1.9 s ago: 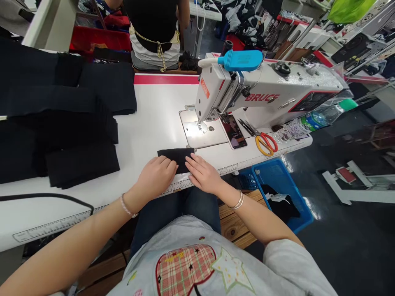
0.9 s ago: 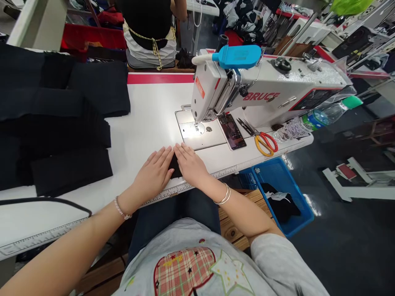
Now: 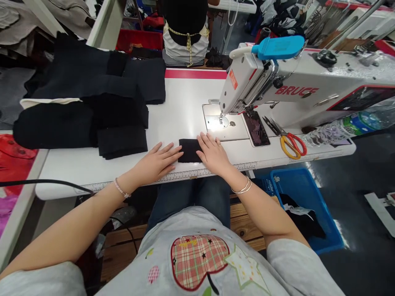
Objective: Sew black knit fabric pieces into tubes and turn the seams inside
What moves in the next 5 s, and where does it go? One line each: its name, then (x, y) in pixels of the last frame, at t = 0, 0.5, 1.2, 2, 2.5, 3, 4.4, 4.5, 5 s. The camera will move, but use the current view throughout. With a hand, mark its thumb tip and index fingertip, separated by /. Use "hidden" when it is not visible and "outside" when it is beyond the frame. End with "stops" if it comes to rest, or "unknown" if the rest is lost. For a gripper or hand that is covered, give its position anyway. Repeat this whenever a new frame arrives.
left hand: (174, 166)/(184, 154) (174, 164)/(186, 153) (186, 161)/(186, 153) (177, 159)/(186, 158) (183, 154)/(191, 148) (182, 152)/(188, 153) (181, 156)/(187, 154) (181, 163)/(188, 153) (190, 147)/(190, 138)

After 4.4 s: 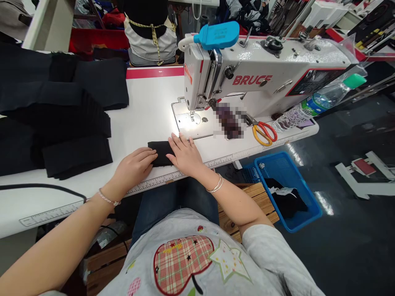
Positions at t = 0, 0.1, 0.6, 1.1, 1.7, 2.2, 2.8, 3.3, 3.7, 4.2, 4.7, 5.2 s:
left hand: (151, 161)/(159, 157) (152, 169)/(159, 157) (158, 150)/(159, 141) (158, 154)/(155, 149) (154, 153)/(162, 142) (148, 167)/(155, 162) (162, 158)/(173, 155) (162, 161)/(173, 159) (167, 163)/(174, 158) (167, 164)/(172, 156) (163, 171)/(169, 156) (163, 171)/(168, 156)

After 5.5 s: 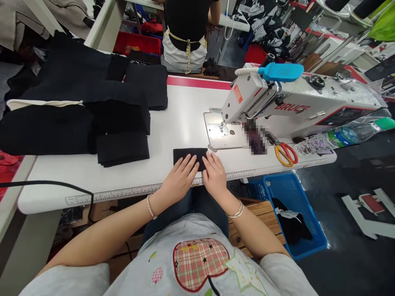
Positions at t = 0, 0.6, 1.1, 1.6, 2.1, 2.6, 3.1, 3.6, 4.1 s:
left hand: (192, 178)/(199, 164) (197, 182)/(199, 164) (198, 165)/(197, 164) (201, 162)/(205, 152) (202, 165)/(205, 153) (202, 164)/(203, 150) (201, 163)/(201, 150) (201, 164)/(203, 150) (202, 165)/(204, 153)
right hand: (206, 168)/(201, 157) (204, 180)/(204, 163) (202, 159)/(203, 153) (202, 161)/(204, 150) (208, 135)/(211, 150) (204, 131)/(209, 144) (199, 136)/(206, 147) (202, 145)/(207, 157) (202, 154)/(207, 166)

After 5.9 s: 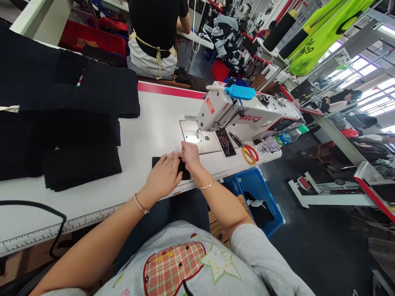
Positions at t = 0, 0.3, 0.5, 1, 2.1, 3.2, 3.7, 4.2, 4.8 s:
left hand: (180, 171)/(180, 157) (180, 171)/(180, 157) (180, 171)/(181, 156) (180, 172)/(181, 154) (171, 141)/(170, 147) (172, 151)/(168, 165) (175, 157)/(168, 168) (174, 158)/(169, 169) (180, 172)/(178, 168)
right hand: (182, 140)/(186, 150) (184, 146)/(187, 157) (185, 151)/(187, 164) (182, 152)/(182, 164) (170, 162)/(169, 160) (171, 162)/(168, 162) (170, 161)/(168, 162) (171, 161)/(168, 162) (171, 161)/(171, 157)

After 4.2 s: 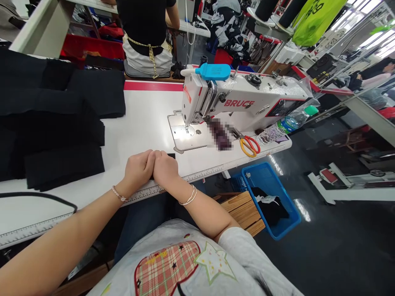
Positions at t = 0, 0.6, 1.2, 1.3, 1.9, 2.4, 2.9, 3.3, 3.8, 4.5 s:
left hand: (154, 154)/(149, 166) (163, 169)/(163, 165) (159, 180)/(164, 171) (159, 180)/(163, 172) (157, 180)/(162, 174) (158, 180)/(160, 174) (158, 178)/(160, 175) (158, 178)/(158, 176) (154, 186)/(161, 177) (159, 166)/(165, 157)
right hand: (155, 158)/(153, 159) (156, 158)/(156, 154) (155, 157)/(157, 151) (154, 156)/(158, 155) (157, 158)/(157, 159) (156, 164)/(162, 163) (158, 170)/(163, 165) (157, 172)/(162, 164) (152, 169)/(162, 164) (169, 156)/(180, 156)

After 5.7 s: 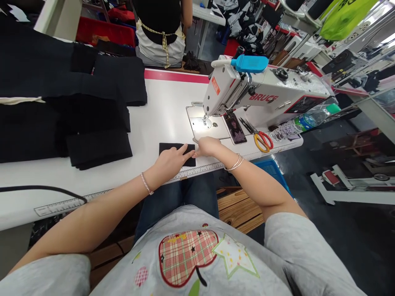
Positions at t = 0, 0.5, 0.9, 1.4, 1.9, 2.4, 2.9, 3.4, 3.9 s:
left hand: (175, 158)/(193, 151) (176, 159)/(194, 151) (175, 160)/(185, 153) (174, 174)/(178, 160) (177, 174)/(178, 160) (177, 175)/(178, 160) (175, 176)/(178, 161) (176, 176)/(179, 161) (178, 173)/(184, 161)
right hand: (191, 159)/(195, 144) (192, 165)/(199, 158) (190, 156)/(186, 153) (157, 147)/(170, 148) (154, 153)/(168, 153) (157, 159)/(169, 157) (155, 168)/(166, 157) (184, 132)/(188, 140) (183, 156)/(177, 147)

